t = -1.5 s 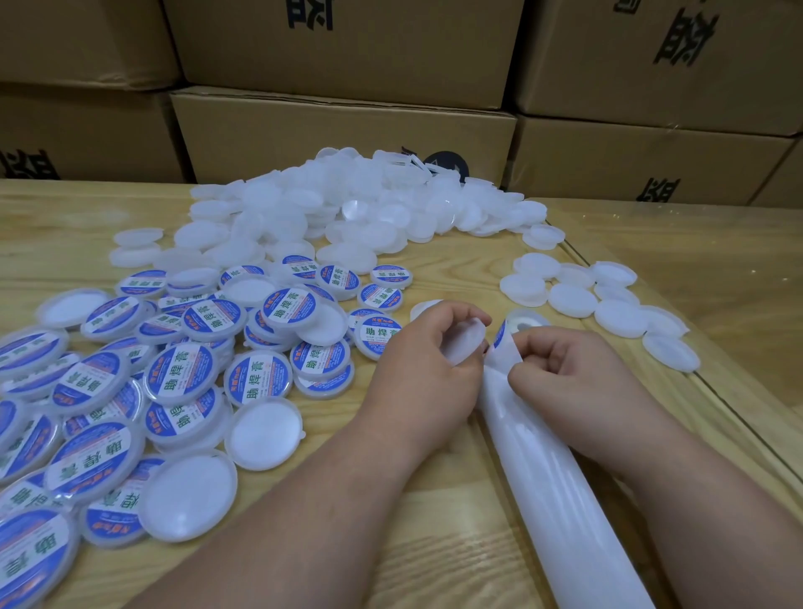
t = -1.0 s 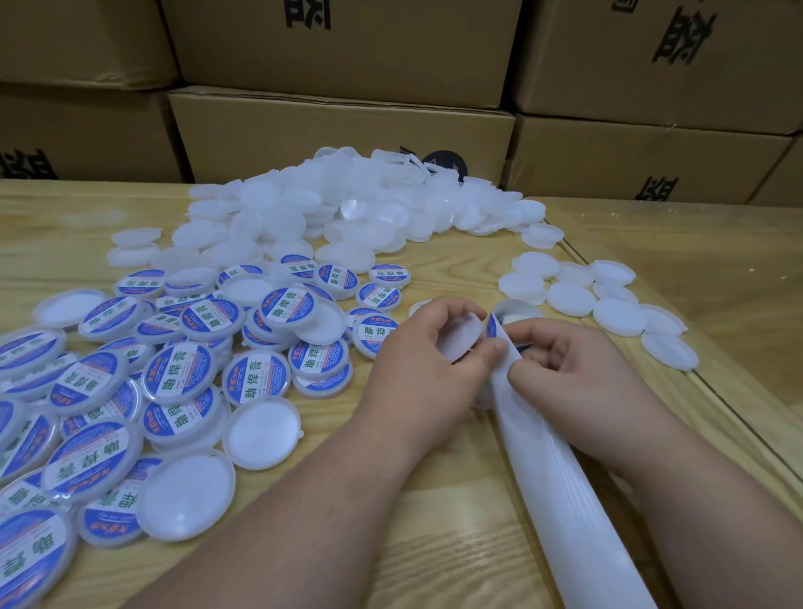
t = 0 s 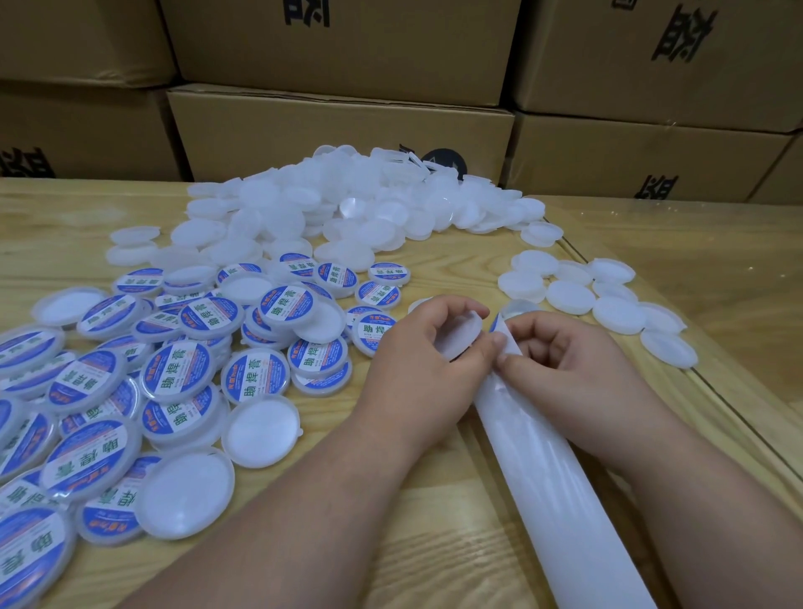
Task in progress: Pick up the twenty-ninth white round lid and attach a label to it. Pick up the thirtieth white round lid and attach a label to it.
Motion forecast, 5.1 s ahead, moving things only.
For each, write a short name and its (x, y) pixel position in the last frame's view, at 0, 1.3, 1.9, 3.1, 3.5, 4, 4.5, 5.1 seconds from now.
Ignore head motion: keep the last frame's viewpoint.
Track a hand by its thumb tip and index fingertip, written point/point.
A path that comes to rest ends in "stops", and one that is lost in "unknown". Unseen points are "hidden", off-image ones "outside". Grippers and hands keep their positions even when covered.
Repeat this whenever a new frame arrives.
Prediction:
white round plastic lid: (458, 334) (412, 310) (423, 314) (434, 298) (436, 310) (486, 359) (493, 339) (440, 320)
round blue and white label: (497, 326) (461, 307) (477, 323) (511, 292) (486, 314) (495, 308) (501, 265) (526, 281)
left hand: (500, 335)/(491, 311) (429, 316)/(448, 297) (444, 325)/(467, 307) (407, 270)/(444, 287) (447, 333)/(466, 282) (466, 339)/(487, 281) (500, 322)/(498, 284) (459, 309)/(452, 279)
right hand: (487, 352)/(479, 345) (509, 329)/(520, 316) (508, 338)/(498, 308) (535, 301)/(544, 278) (513, 317)/(520, 287) (519, 313)/(530, 282) (509, 317)/(546, 245) (552, 290)/(568, 260)

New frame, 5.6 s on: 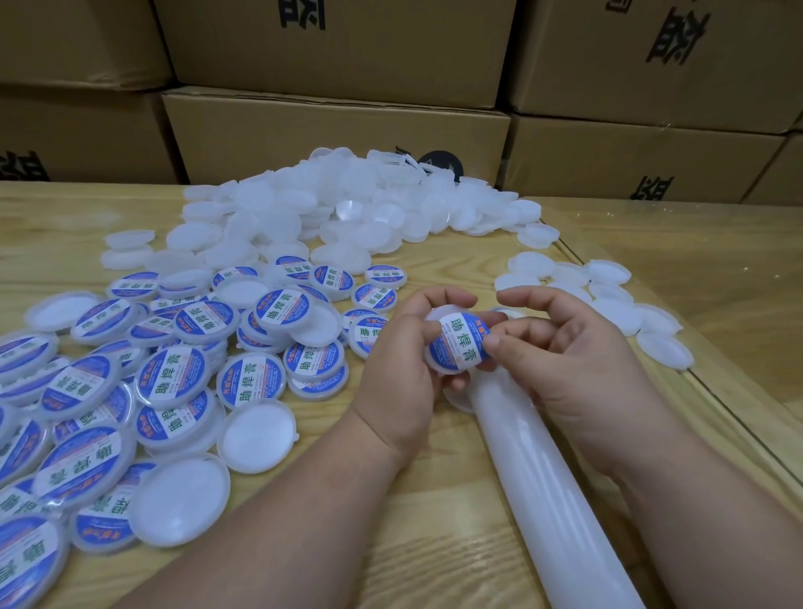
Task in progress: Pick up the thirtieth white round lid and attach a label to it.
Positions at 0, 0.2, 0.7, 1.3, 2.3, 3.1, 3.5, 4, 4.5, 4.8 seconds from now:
white round plastic lid: (450, 338) (454, 339) (460, 342) (448, 328) (410, 289) (297, 316) stops
white round plastic lid: (459, 396) (459, 396) (459, 396) (459, 396) (459, 396) (459, 396) (459, 396) (484, 387) (468, 373) (456, 353)
round blue and white label: (458, 340) (458, 343) (463, 343) (448, 328) (410, 289) (297, 314) stops
label roll with white backing strip: (517, 433) (517, 433) (517, 433) (517, 433) (517, 433) (514, 427) (523, 428) (550, 428) (543, 428) (524, 429)
left hand: (445, 331)/(474, 307) (448, 334)/(478, 308) (457, 338)/(484, 312) (459, 349)/(470, 301) (445, 292)/(462, 287) (369, 274)/(413, 273) (459, 351)/(480, 308) (508, 398)/(490, 332) (485, 372)/(483, 318) (468, 346)/(494, 322)
right hand: (483, 337)/(494, 299) (483, 340)/(494, 300) (484, 339)/(498, 300) (503, 326)/(502, 303) (550, 314)/(536, 308) (502, 316)/(508, 340) (501, 350)/(508, 331) (530, 350)/(532, 334) (534, 362)/(536, 356) (532, 345)/(508, 352)

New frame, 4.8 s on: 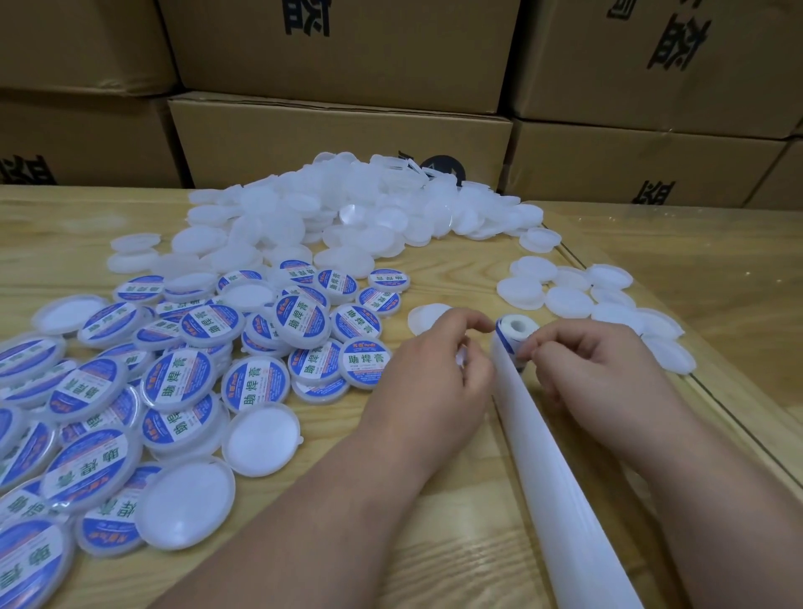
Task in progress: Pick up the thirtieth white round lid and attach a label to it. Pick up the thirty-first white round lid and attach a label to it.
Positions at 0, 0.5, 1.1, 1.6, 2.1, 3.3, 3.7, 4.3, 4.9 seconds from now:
white round plastic lid: (460, 358) (491, 387) (506, 413) (472, 363) (473, 361) (466, 356) (472, 361) (464, 355) (465, 354)
round blue and white label: hidden hidden hidden (519, 363) (510, 355) (507, 358) (510, 356) (505, 361) (504, 357)
label roll with white backing strip: (527, 433) (529, 438) (538, 446) (549, 432) (515, 435) (521, 436) (508, 437) (528, 438) (524, 440)
left hand: (471, 350)/(497, 327) (509, 391)/(527, 392) (522, 424)/(548, 433) (497, 363)/(514, 341) (517, 367)/(509, 344) (506, 354)/(502, 334) (518, 362)/(509, 338) (502, 353)/(503, 333) (503, 354)/(503, 338)
right hand: (535, 350)/(511, 357) (527, 371)/(488, 365) (539, 356)/(532, 377) (533, 347)/(535, 379) (517, 356)/(505, 371) (508, 371)/(504, 383) (511, 352)/(507, 375) (504, 372)/(506, 385) (498, 358)/(494, 370)

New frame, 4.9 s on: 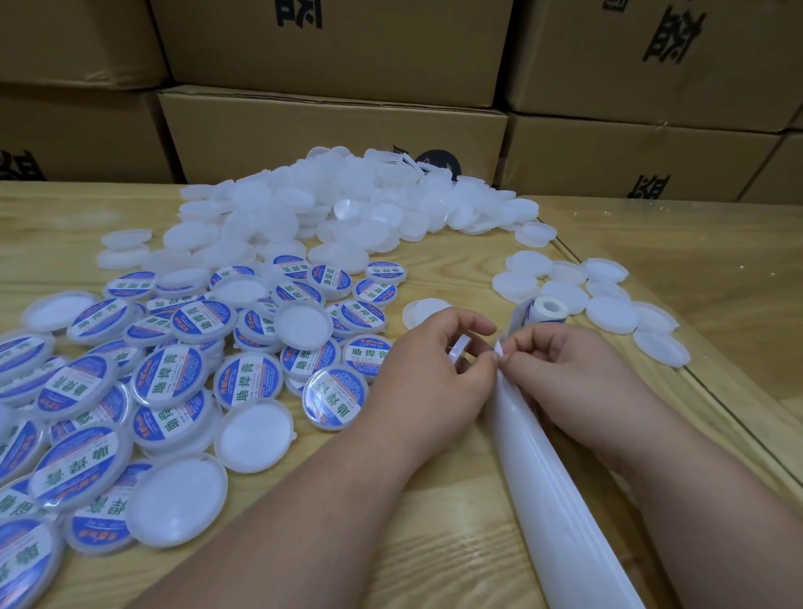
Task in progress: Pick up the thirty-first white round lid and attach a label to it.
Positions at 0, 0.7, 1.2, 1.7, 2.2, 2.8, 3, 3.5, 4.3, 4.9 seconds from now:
white round plastic lid: (458, 348) (426, 332) (411, 325) (413, 323) (427, 344) (435, 330) (449, 333) (457, 337) (451, 329) (450, 328)
round blue and white label: (498, 350) (472, 341) (473, 324) (470, 323) (499, 298) (474, 326) (465, 336) (462, 340) (452, 329) (451, 328)
label roll with white backing strip: (518, 433) (530, 430) (540, 432) stops
left hand: (497, 348)/(498, 331) (451, 332)/(470, 315) (436, 331)/(458, 313) (439, 330)/(469, 314) (411, 315)/(434, 307) (425, 327)/(461, 299) (441, 345)/(475, 304) (447, 342)/(492, 304) (459, 348)/(477, 299) (469, 324)/(477, 296)
right hand: (492, 352)/(488, 364) (535, 355)/(576, 360) (512, 342)/(504, 328) (495, 340)/(487, 327) (519, 310)/(528, 290) (503, 323)/(512, 295) (493, 330)/(501, 301) (489, 334)/(499, 306) (503, 318)/(507, 309) (519, 314)/(508, 317)

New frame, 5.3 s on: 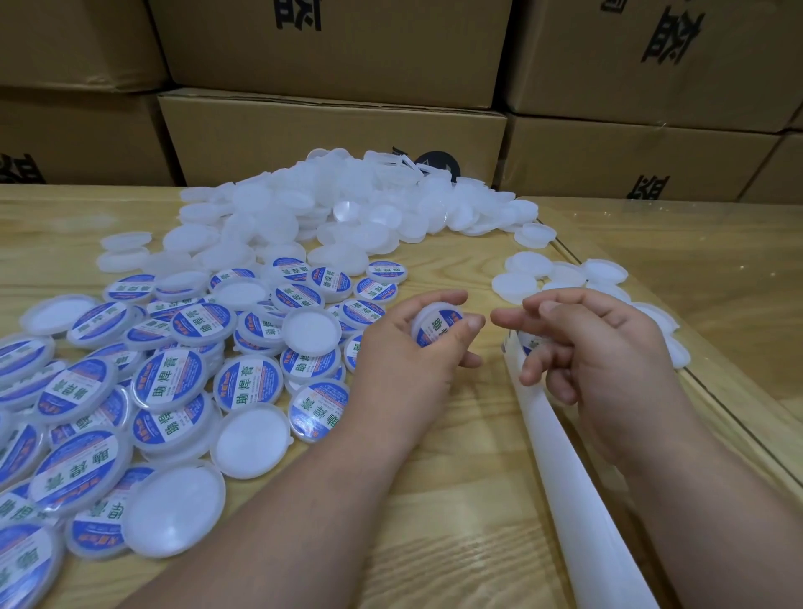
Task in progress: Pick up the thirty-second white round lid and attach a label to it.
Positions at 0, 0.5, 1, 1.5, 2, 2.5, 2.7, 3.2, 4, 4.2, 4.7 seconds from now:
white round plastic lid: (438, 325) (436, 307) (371, 284) (244, 438) stops
white round plastic lid: (434, 316) (434, 316) (434, 316) (434, 316) (434, 316) (450, 338) (470, 367) (476, 372) (470, 350) (478, 366) (504, 416)
round blue and white label: (438, 325) (436, 307) (371, 284) (244, 438) stops
label roll with white backing strip: (545, 433) (545, 433) (545, 433) (545, 433) (540, 427) (543, 427) (543, 427) (545, 426) (538, 429) (536, 428) (540, 450)
left hand: (483, 312)/(472, 295) (447, 286)/(449, 260) (387, 268)/(424, 276) (331, 277)/(363, 280) (492, 386)/(498, 324) (487, 382)/(499, 335) (485, 375)/(500, 339) (490, 386)/(512, 344) (478, 349)/(511, 333) (474, 362)/(523, 345) (519, 428)/(544, 442)
right hand: (543, 308)/(526, 310) (550, 306)/(533, 312) (549, 301)/(536, 306) (553, 302)/(537, 306) (565, 311)/(552, 321) (543, 329)/(539, 309) (535, 328)/(540, 317) (522, 334)/(554, 341) (520, 344)/(533, 337) (520, 347)/(531, 335) (542, 356)/(527, 318)

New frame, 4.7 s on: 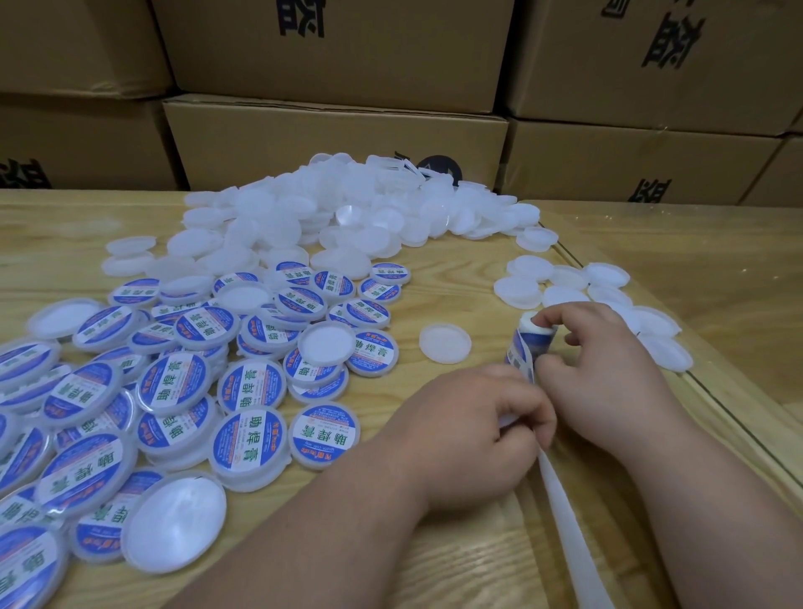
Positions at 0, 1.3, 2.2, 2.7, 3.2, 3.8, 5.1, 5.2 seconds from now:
white round plastic lid: (507, 421) (471, 363) (480, 370) (473, 364) (474, 366) (478, 366) (436, 337) (437, 338)
round blue and white label: (517, 360) (524, 399) (519, 413) (522, 385) (525, 385) (542, 391) (495, 325) (496, 326)
label roll with white backing strip: (543, 455) (539, 439) (529, 446) (537, 438) (545, 437) (577, 437) (533, 434) (533, 434)
left hand: (522, 432)/(547, 446) (508, 367)/(509, 342) (530, 383)/(515, 360) (531, 368)/(529, 342) (536, 369)/(542, 349) (540, 371)/(541, 370) (479, 321)/(477, 312) (480, 322)/(480, 311)
right hand: (545, 360)/(530, 322) (520, 350)/(522, 382) (511, 372)/(511, 387) (514, 354)/(515, 341) (523, 360)/(535, 343) (540, 356)/(556, 345) (525, 320)/(541, 302) (523, 320)/(538, 302)

